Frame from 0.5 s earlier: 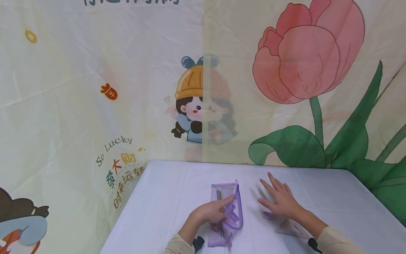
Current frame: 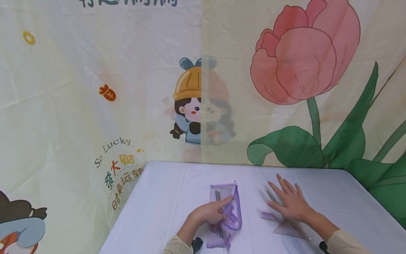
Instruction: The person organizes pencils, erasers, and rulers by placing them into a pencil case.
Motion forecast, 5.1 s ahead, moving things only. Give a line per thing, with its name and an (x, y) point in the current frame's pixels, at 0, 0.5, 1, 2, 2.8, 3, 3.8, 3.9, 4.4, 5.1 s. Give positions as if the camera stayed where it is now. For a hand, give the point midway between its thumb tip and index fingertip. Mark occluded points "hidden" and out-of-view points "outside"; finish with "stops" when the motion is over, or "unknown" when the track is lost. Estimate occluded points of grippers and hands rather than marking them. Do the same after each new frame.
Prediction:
small purple eraser: (268, 216) (268, 216) (268, 216) (264, 216) (252, 202) (246, 200) (237, 197) (236, 198) hidden hidden
right hand: (268, 194) (271, 202) (267, 212) (265, 219) (251, 206) (247, 204) (234, 201) (234, 201) (232, 204) (238, 199)

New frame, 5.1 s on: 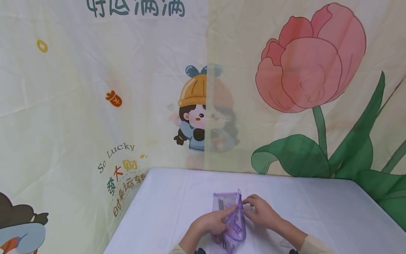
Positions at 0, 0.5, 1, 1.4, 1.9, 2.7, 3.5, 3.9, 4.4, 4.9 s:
clear triangle ruler: (287, 243) (287, 243) (287, 243) (287, 243) (287, 243) (295, 238) (295, 236) (298, 233) (291, 220) (268, 200)
right hand: (242, 208) (264, 199) (280, 203) (287, 205) (287, 220) (291, 242) (296, 241) (298, 238) (286, 218) (269, 200)

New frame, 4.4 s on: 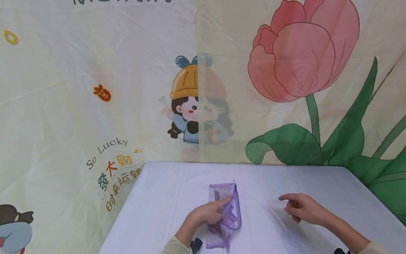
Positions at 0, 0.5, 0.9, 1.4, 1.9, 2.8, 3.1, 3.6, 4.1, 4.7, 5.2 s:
clear triangle ruler: (283, 210) (262, 192) (243, 202) (233, 209) hidden hidden hidden hidden hidden hidden hidden
right hand: (280, 207) (263, 190) (245, 201) (233, 207) (230, 208) (239, 199) (252, 198) (271, 197) (279, 201) (282, 219) (288, 228)

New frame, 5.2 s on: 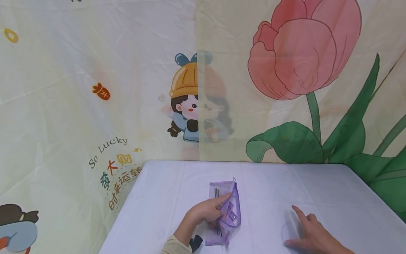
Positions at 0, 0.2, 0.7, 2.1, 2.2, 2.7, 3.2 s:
clear protractor: (291, 232) (290, 229) (288, 228) (262, 213) (260, 209) (251, 204) (233, 209)
right hand: (288, 226) (290, 231) (289, 233) (268, 215) (267, 211) (254, 203) (235, 206)

